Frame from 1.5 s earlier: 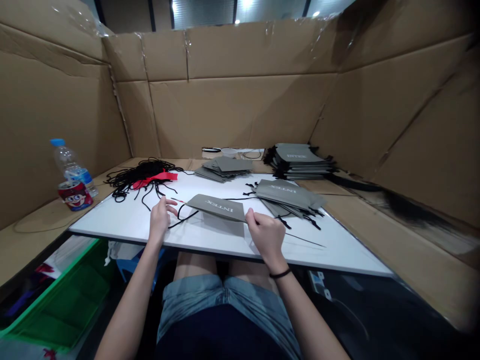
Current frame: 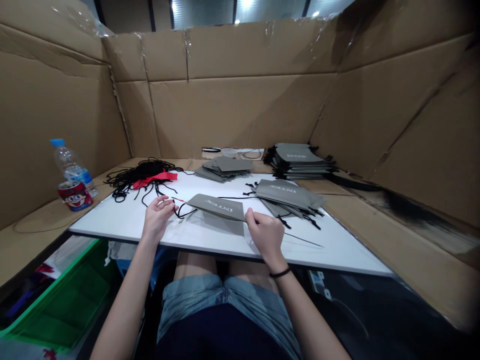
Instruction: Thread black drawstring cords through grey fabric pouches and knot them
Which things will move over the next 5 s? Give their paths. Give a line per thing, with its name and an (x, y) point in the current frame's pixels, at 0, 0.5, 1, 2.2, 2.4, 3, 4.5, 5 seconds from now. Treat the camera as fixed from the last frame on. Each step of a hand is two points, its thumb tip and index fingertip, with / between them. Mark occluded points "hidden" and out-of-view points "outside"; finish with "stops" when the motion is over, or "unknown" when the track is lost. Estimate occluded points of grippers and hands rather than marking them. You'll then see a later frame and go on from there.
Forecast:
grey fabric pouch: (217, 207) (216, 207) (216, 207) (217, 210) (217, 211) (217, 212) (211, 217) (214, 218)
black drawstring cord: (180, 212) (179, 212) (172, 203) (181, 224) (182, 224) (257, 220) (255, 218) (258, 222)
long thin threading rod with red tip: (247, 222) (247, 222) (246, 222) (287, 220) (300, 218) (305, 214) (305, 204) (304, 204)
left hand: (176, 203)/(167, 198) (174, 203)/(167, 196) (163, 200)/(156, 201) (179, 229)/(195, 215) (181, 225)/(195, 214) (183, 222)/(195, 214) (186, 221)/(186, 221) (190, 240)/(197, 227)
right hand: (250, 209)/(253, 229) (248, 210)/(251, 229) (249, 210)/(251, 229) (255, 210)/(271, 228) (264, 209)/(280, 227) (267, 209)/(278, 225) (265, 209)/(272, 219) (265, 208)/(273, 219)

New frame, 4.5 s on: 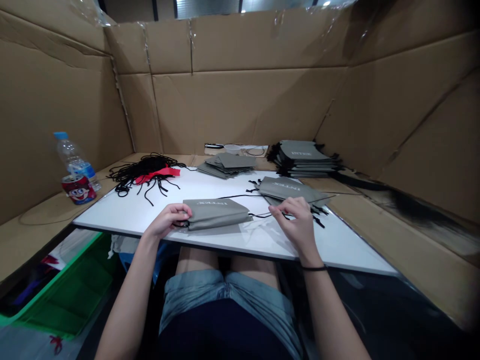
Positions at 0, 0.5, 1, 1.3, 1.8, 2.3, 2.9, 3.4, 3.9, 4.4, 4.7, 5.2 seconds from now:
grey fabric pouch: (215, 213) (218, 214) (219, 214) (218, 213) (218, 213) (218, 213) (218, 212) (216, 212) (217, 212) (208, 207) (205, 205) (223, 214)
black drawstring cord: (259, 215) (263, 219) (261, 218) (262, 218) (263, 217) (262, 218) (261, 218) (261, 218) (261, 218) (254, 214) (255, 224) (265, 214)
long thin threading rod with red tip: (311, 202) (311, 202) (311, 200) (312, 200) (313, 199) (312, 201) (315, 201) (317, 202) (317, 205) (309, 194) (332, 192) (324, 217)
left hand: (190, 217)/(189, 216) (194, 236)/(201, 223) (195, 235)/(201, 221) (195, 234)/(200, 221) (196, 234)/(200, 221) (195, 232)/(199, 220) (196, 231)/(198, 220) (194, 228)/(196, 218) (193, 228)/(194, 216) (183, 222)/(182, 210) (181, 221)/(179, 210) (200, 228)/(197, 218)
right hand: (270, 206)/(276, 217) (270, 206)/(278, 217) (266, 208)/(273, 216) (269, 207)/(276, 216) (272, 206)/(278, 216) (269, 208)/(276, 218) (270, 210)/(277, 219) (266, 206)/(283, 223) (278, 207)/(287, 223) (267, 195)/(275, 210) (274, 197)/(278, 212) (281, 214)/(291, 227)

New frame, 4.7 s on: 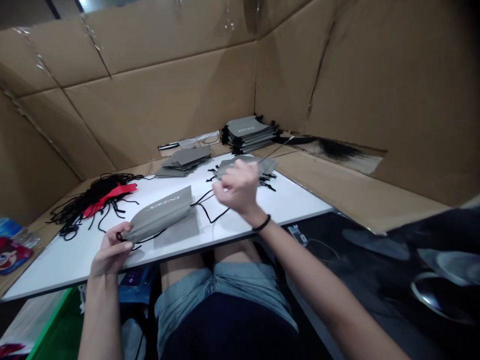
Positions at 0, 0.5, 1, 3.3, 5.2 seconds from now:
grey fabric pouch: (160, 215) (180, 217) (172, 219) hidden (170, 194)
black drawstring cord: (209, 216) (217, 202) (212, 202) (158, 265) (195, 218)
long thin threading rod with red tip: (259, 163) (264, 185) (278, 185) (248, 225) (245, 181)
left hand: (134, 243)/(131, 231) (157, 242)/(155, 231) (153, 243)/(154, 233) unknown
right hand: (217, 184)/(224, 197) (234, 195)/(244, 205) (236, 197)/(234, 204) (187, 188)/(196, 219) (210, 181)/(209, 175)

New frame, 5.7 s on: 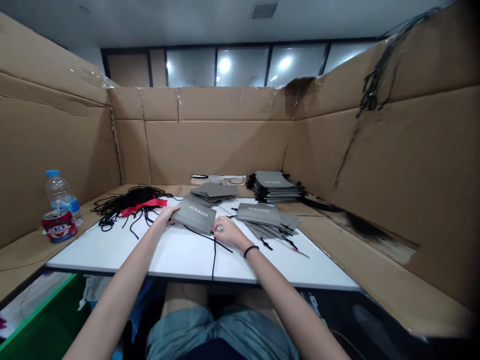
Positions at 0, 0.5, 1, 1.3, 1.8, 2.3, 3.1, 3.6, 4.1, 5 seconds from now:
grey fabric pouch: (195, 216) (197, 213) (196, 211) (197, 213) (197, 212) (203, 208) (197, 235) (198, 236) (195, 235) (191, 236)
black drawstring cord: (215, 249) (216, 243) (219, 237) (220, 238) (220, 237) (224, 239) (231, 247) stops
left hand: (182, 207)/(175, 210) (180, 204)/(179, 210) (183, 211)/(177, 213) (183, 211)/(179, 213) (182, 210)/(181, 212) (178, 199)/(188, 211) (190, 217)/(187, 214) (191, 230)/(200, 223) (161, 203)/(158, 202) (187, 225)/(188, 223)
right hand: (216, 232)/(215, 235) (219, 229)/(217, 231) (227, 220)/(225, 221) (229, 218)/(227, 217) (227, 217)/(223, 211) (227, 209)/(224, 211) (223, 219)/(220, 220) (233, 218)/(233, 224) (243, 222)/(242, 221) (243, 210)/(240, 211)

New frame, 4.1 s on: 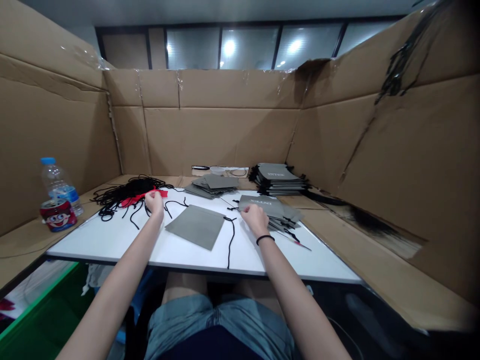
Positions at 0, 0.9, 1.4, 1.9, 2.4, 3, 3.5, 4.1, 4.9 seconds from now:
black drawstring cord: (232, 237) (229, 235) (228, 231) (229, 239) (221, 222) stops
long thin threading rod with red tip: (272, 229) (268, 218) (294, 172) (287, 198) (281, 202) (279, 203) (278, 205) stops
left hand: (160, 194)/(158, 192) (187, 216)/(188, 214) (188, 216)/(190, 213) (235, 259)/(235, 255) (226, 217)/(227, 223) (223, 217)/(227, 212) (225, 219)/(226, 211) (226, 219)/(225, 211) (223, 220)/(223, 217)
right hand: (245, 214)/(244, 213) (245, 202)/(242, 203) (286, 176)/(283, 179) (285, 192)/(286, 197) (277, 198)/(277, 202) (276, 201)/(277, 205) stops

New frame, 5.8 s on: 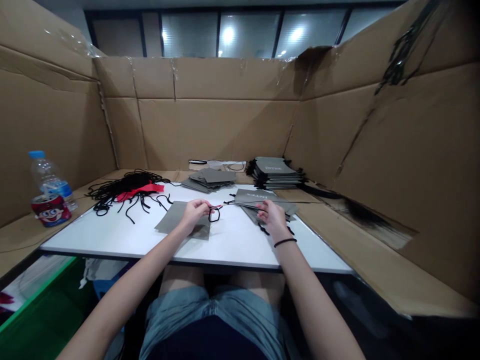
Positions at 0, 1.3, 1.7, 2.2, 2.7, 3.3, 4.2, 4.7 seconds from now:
grey fabric pouch: (178, 218) (178, 218) (178, 218) (188, 222) (188, 233) (190, 241) stops
black drawstring cord: (215, 215) (215, 216) (214, 215) (216, 210) (219, 220) (217, 228) stops
long thin threading rod with red tip: (266, 205) (267, 217) (268, 207) (274, 204) (277, 210) (266, 208) stops
left hand: (211, 207)/(211, 207) (208, 206)/(207, 207) (207, 206)/(207, 207) (201, 213)/(203, 205) (204, 225)/(204, 213) (208, 221)/(205, 217) (213, 223)/(205, 218) (213, 220)/(208, 223)
right hand: (263, 200)/(265, 202) (217, 211)/(215, 213) (214, 213)/(215, 218) (221, 208)/(222, 214) (223, 209)/(222, 214) (218, 216)/(218, 221) (216, 215)/(216, 220) (216, 213)/(217, 217)

